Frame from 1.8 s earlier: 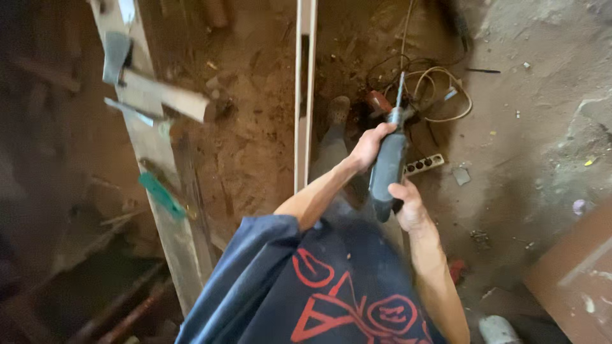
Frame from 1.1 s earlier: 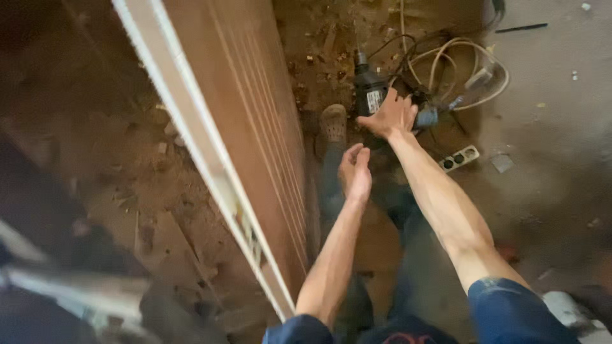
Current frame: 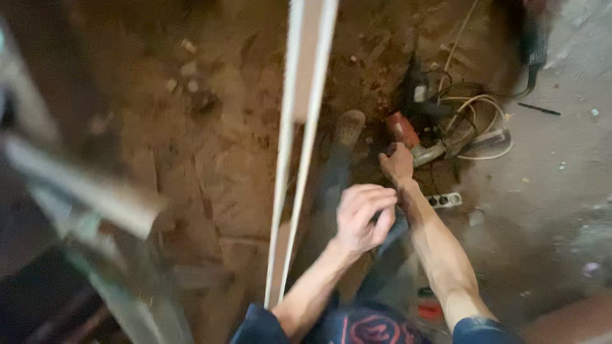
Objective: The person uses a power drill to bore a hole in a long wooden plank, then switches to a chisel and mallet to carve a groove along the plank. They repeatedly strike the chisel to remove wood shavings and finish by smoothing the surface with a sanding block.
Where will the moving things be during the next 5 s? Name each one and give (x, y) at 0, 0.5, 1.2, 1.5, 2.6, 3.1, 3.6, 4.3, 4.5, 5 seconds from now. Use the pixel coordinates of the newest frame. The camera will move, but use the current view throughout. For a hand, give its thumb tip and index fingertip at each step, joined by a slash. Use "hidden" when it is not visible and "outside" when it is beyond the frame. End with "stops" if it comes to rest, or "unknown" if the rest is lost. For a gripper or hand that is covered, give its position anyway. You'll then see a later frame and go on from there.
chisel with frayed wooden handle: (32, 201) (32, 201) (32, 201) (32, 201) (420, 232) (333, 173) (289, 216) (291, 205) (293, 215) (291, 211)
left hand: (393, 204)/(395, 198) (334, 199)/(308, 143) (339, 180)/(310, 122) (340, 175)/(309, 119) (317, 192)/(291, 149) (321, 194)/(293, 154) (304, 181)/(301, 163) (320, 195)/(290, 174) (309, 191)/(304, 170) (317, 195)/(297, 168)
right hand: (376, 148)/(390, 139) (309, 138)/(359, 94) (314, 119)/(342, 74) (219, 152)/(197, 142) (425, 268)/(460, 232) (308, 203)/(352, 177) (261, 207)/(278, 218) (257, 200)/(273, 212) (272, 212)/(279, 216) (268, 206)/(278, 214)

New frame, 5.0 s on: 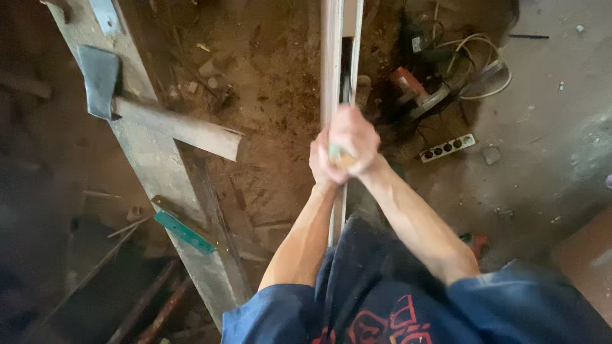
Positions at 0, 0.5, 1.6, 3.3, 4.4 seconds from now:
chisel with frayed wooden handle: (342, 139) (352, 130) (351, 166) (377, 87) hidden
right hand: (323, 140)/(334, 141) (333, 131)/(342, 125) (333, 160)/(340, 157) (392, 63)/(400, 66) unknown

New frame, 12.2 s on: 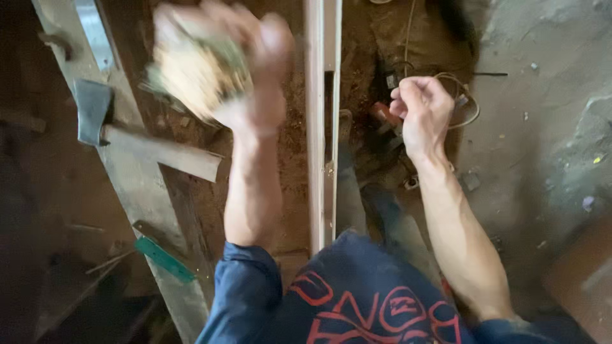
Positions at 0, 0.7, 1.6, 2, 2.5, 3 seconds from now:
chisel with frayed wooden handle: (203, 72) (166, 185) hidden hidden hidden hidden
hatchet with wooden handle: (134, 141) (134, 141) (471, 130) (454, 130) (426, 125) (403, 130)
left hand: (267, 52)/(262, 51) (180, 178)/(163, 173) unknown
right hand: (406, 82)/(401, 85) (200, 121)/(198, 92) (443, 124)/(446, 114) (425, 133)/(431, 122) (400, 123)/(410, 103) (377, 89)/(383, 67)

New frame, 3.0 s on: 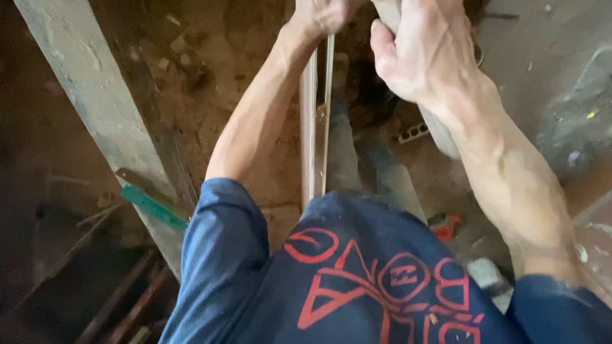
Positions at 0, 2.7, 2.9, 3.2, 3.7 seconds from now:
chisel with frayed wooden handle: hidden outside outside outside (333, 31)
hatchet with wooden handle: (411, 67) (444, 102) (442, 99) (445, 113) (371, 101)
right hand: (382, 21)/outside (413, 106)/(422, 84) (411, 103)/(422, 82) (411, 110)/(425, 87) (357, 91)/(362, 80)

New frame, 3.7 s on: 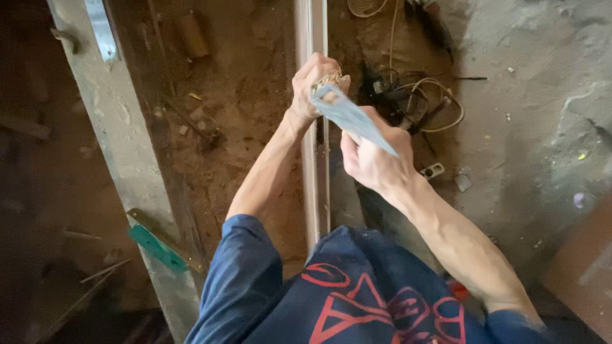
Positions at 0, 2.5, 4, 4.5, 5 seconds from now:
chisel with frayed wooden handle: (326, 86) (323, 42) (329, 30) (284, 24) (313, 37)
hatchet with wooden handle: (356, 124) (377, 86) (425, 68) (430, 99) (423, 98)
left hand: (346, 72)/(338, 74) (341, 46)/(346, 46) (342, 28)/(340, 38) (316, 22)/(314, 26) (336, 32)/(338, 31)
right hand: (348, 128)/(352, 118) (363, 93)/(368, 78) (400, 74)/(407, 80) (404, 106)/(410, 95) (395, 107)/(400, 89)

